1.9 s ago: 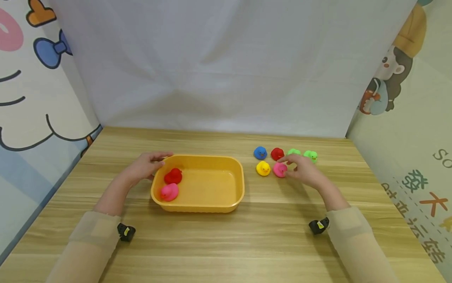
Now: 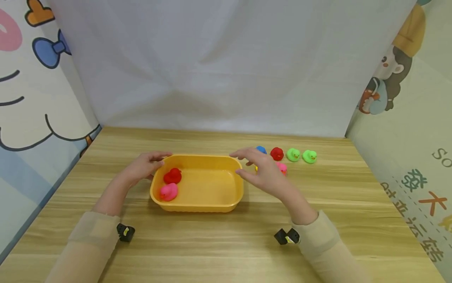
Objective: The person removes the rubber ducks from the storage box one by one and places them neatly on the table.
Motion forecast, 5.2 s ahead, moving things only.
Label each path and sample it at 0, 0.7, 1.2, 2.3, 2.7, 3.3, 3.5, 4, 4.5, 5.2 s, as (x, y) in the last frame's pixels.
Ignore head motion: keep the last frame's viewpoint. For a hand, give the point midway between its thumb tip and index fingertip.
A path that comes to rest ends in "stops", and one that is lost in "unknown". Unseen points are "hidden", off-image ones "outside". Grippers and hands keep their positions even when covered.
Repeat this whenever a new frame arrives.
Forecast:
pink rubber duck: (168, 192) (168, 192) (168, 192) (168, 192) (168, 192) (170, 192) (171, 192) (176, 191) (184, 185) (197, 174)
right hand: (230, 163) (204, 169) (186, 177) (166, 188) (166, 189) (168, 190) (169, 191) (173, 189) (180, 183) (193, 174)

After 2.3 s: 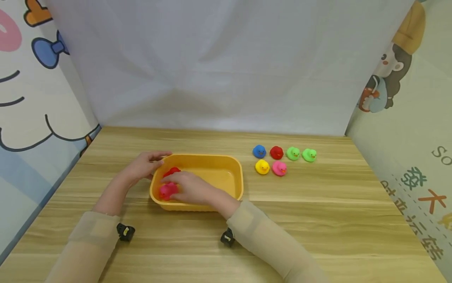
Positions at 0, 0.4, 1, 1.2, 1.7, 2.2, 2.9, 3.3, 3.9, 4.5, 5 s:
pink rubber duck: (168, 191) (168, 191) (170, 191) (171, 192) (176, 191) (184, 184) (197, 173) (209, 168) (234, 159) (254, 154) (272, 154)
right hand: (166, 188) (166, 189) (168, 190) (169, 190) (173, 189) (180, 183) (193, 173) (205, 169) (230, 160) (250, 157) (265, 157)

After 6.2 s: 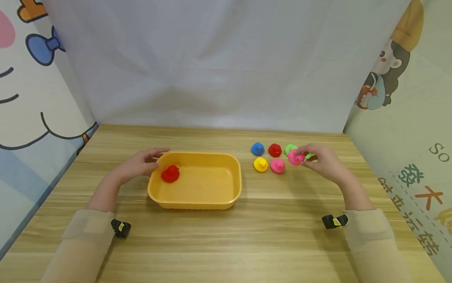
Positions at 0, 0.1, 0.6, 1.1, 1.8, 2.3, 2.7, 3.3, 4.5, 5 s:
right hand: (290, 159) (290, 160) (289, 162) (289, 163) (290, 164) (291, 163) (291, 160) (282, 155) (230, 149) (208, 149)

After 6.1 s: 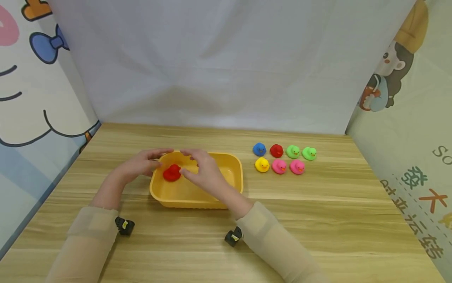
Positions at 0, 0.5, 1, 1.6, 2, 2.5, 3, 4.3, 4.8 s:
red rubber duck: (172, 173) (172, 173) (172, 173) (173, 175) (176, 178) (178, 179) (181, 180) (204, 165) (219, 157)
right hand: (181, 160) (175, 162) (173, 168) (176, 172) (177, 174) (177, 176) (180, 177) (202, 164) (217, 157)

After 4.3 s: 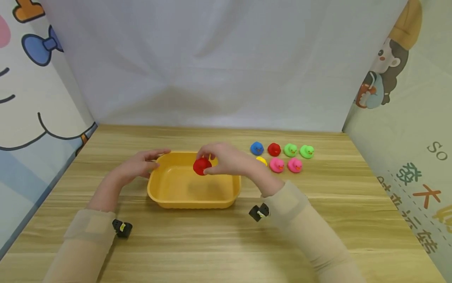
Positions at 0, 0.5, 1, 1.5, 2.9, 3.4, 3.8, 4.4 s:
red rubber duck: (202, 166) (216, 157) (236, 149) (257, 146) (315, 143) (321, 148) (321, 153) (318, 159)
right hand: (200, 165) (214, 158) (233, 150) (254, 148) (310, 145) (315, 149) (316, 154) (314, 158)

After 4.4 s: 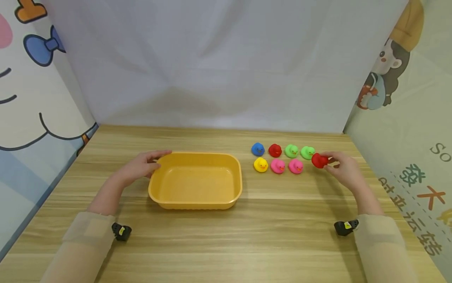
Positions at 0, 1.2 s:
red rubber duck: (320, 160) (314, 168)
right hand: (315, 159) (308, 166)

